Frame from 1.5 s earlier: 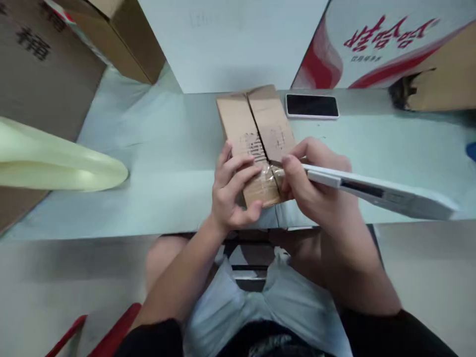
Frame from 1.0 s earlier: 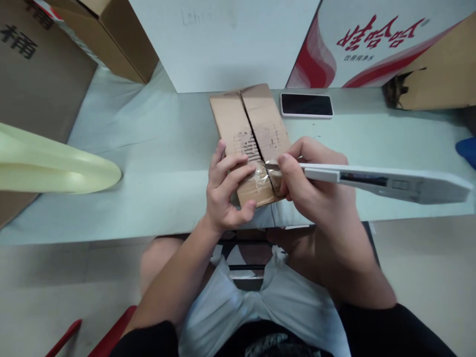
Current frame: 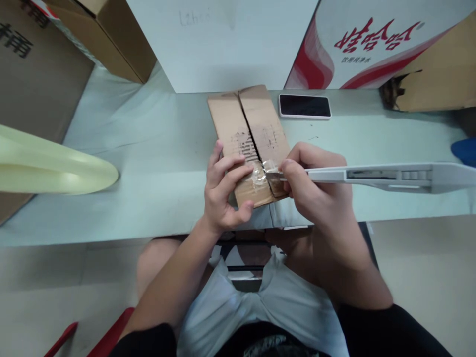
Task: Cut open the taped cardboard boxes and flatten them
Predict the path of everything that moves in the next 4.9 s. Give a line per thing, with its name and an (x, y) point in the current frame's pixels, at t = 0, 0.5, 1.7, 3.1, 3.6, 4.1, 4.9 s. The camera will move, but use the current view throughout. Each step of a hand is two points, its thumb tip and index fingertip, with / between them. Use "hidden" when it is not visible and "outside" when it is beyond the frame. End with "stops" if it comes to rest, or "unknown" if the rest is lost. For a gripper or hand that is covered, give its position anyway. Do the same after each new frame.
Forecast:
white utility knife: (368, 176) (378, 174) (343, 180) (390, 164) (336, 185) (332, 173) (324, 157)
small brown cardboard box: (249, 143) (250, 144) (235, 144) hidden (238, 211) (235, 205) (242, 199)
left hand: (254, 206)/(254, 168) (257, 214)/(253, 167) (204, 184)/(194, 152) unknown
right hand: (281, 162)/(291, 184) (284, 169)/(301, 196) (263, 193)/(274, 206) (357, 126)/(372, 125) (322, 188)/(300, 160) (302, 172)/(313, 146) (299, 141)/(320, 137)

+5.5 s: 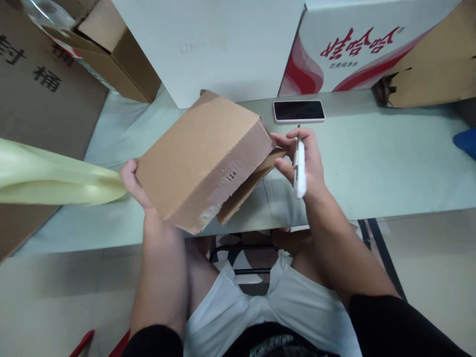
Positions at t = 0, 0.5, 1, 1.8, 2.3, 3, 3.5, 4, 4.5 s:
white utility knife: (300, 166) (281, 168) (293, 166) (244, 211) (246, 206) (286, 197) (262, 186) (370, 171) outside
small brown cardboard box: (207, 164) (215, 163) (223, 164) (220, 150) (220, 147) (202, 181) (198, 189) (230, 191) outside
left hand: (132, 157)/(146, 171) (142, 159)/(151, 179) (142, 157)/(152, 177) (147, 164)/(174, 159) (145, 162)/(171, 161) (121, 172)/(140, 188) (123, 169)/(138, 155) (114, 160)/(164, 148) (124, 159)/(175, 154)
right hand: (271, 163)/(285, 141) (263, 169)/(277, 143) (271, 157)/(291, 145) (232, 200)/(240, 186) (237, 194)/(248, 192) (263, 178)/(275, 177) (250, 177)/(255, 164) (311, 164)/(303, 159) outside

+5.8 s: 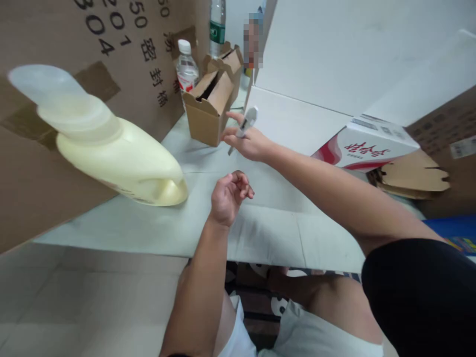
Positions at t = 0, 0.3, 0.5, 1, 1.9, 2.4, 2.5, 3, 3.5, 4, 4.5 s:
white utility knife: (245, 125) (227, 119) (302, 146) (441, 261) (379, 236) (358, 220) (356, 225) (399, 235) (391, 238) (402, 274) (397, 272)
small brown cardboard box: (208, 107) (211, 108) (226, 135) (265, 206) (266, 202) (246, 186) (248, 177) (294, 207) (287, 210) stops
left hand: (233, 173)/(244, 186) (217, 173)/(225, 182) (208, 183)/(213, 187) (271, 187)/(264, 178) (274, 187)/(266, 170) (233, 171)/(236, 162) (229, 167)/(232, 161) (282, 209)/(272, 221) (306, 214)/(306, 202) (309, 216)/(308, 203) (309, 217)/(308, 203)
right hand: (220, 138)/(222, 146) (204, 123)/(212, 135) (261, 144)/(250, 156) (388, 251)/(352, 250) (363, 232)/(334, 228) (351, 208)/(328, 210) (356, 214)/(328, 216) (396, 226)/(354, 223) (360, 228)/(337, 224) (343, 237)/(344, 238) (340, 236)/(341, 236)

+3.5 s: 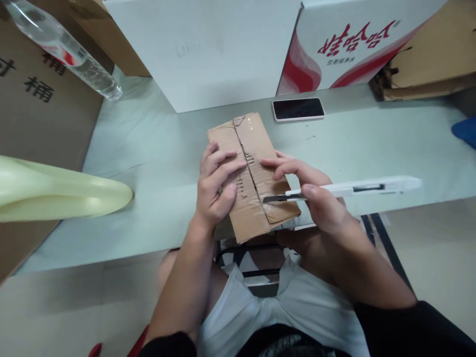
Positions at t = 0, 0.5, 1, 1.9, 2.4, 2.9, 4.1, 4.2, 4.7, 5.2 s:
white utility knife: (346, 189) (356, 242) (352, 238) (359, 237) (373, 232) hidden (316, 205) (316, 205) stops
small brown cardboard box: (251, 177) (252, 175) (248, 177) (249, 176) (252, 175) (260, 169) (233, 155) (234, 155) (235, 154) (229, 153)
left hand: (236, 185)/(247, 165) (244, 186)/(253, 165) (245, 187)/(252, 166) (243, 187)/(253, 166) (241, 186)/(249, 165) (233, 185)/(238, 163) (242, 191)/(252, 173) (242, 191)/(252, 174) (242, 190)/(251, 172) (250, 191)/(268, 171)
right hand: (297, 187)/(278, 186) (286, 202)/(285, 204) (285, 201)/(285, 201) (291, 208)/(296, 218) (303, 216)/(320, 231) unknown

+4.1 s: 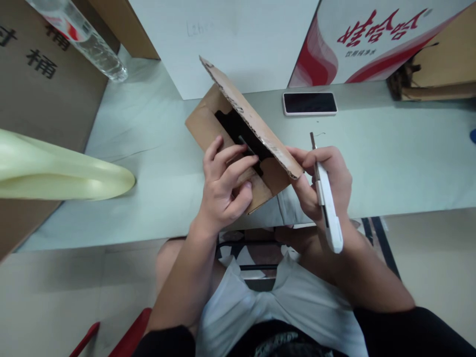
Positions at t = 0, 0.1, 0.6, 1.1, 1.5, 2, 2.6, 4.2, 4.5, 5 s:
white utility knife: (326, 201) (325, 201) (327, 201) (325, 197) (325, 198) (325, 197) (322, 187) (362, 174) (366, 176) (359, 166)
small brown cardboard box: (244, 141) (245, 140) (245, 141) (239, 138) (240, 138) (240, 137) (207, 146) (246, 160) (235, 174) (248, 180)
left hand: (247, 183)/(259, 164) (248, 183)/(259, 165) (247, 181)/(258, 163) (256, 183)/(277, 163) (253, 183)/(271, 164) (254, 186)/(265, 156) (224, 197)/(201, 162) unknown
right hand: (285, 169)/(299, 171) (285, 168)/(300, 170) (283, 170)/(299, 168) (284, 169)/(298, 167) (284, 170)/(297, 167) (287, 168)/(299, 167) (288, 163)/(297, 160) (327, 156)/(338, 150) (326, 165)/(334, 150) (320, 151)/(329, 141)

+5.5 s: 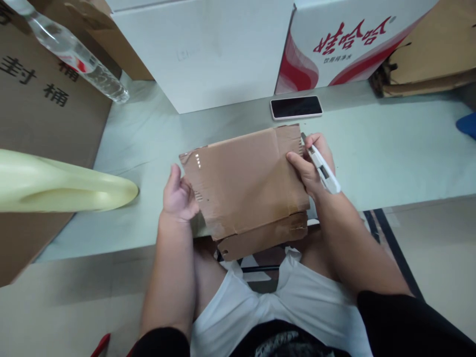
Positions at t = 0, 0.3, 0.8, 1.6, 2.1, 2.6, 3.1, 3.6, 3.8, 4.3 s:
white utility knife: (322, 168) (351, 157) (322, 172) outside outside (395, 90) (400, 97) (405, 104) (404, 98) (377, 96)
small brown cardboard box: (249, 188) (226, 158) (219, 132) outside (475, 29) (460, 31) (445, 45) (433, 55) (431, 53) (423, 58)
left hand: (188, 162)/(202, 166) (175, 161)/(175, 157) (166, 151)/(168, 148) (181, 153)/(185, 155) (183, 150)/(188, 151) (188, 152)/(193, 152) (189, 152)/(194, 156) (186, 155)/(193, 157) (187, 155)/(194, 156) (167, 155)/(175, 158)
right hand: (284, 157)/(304, 150) (308, 137)/(317, 142) (280, 156)/(284, 158) outside (439, 78)/(438, 69) (390, 90)/(407, 72) unknown

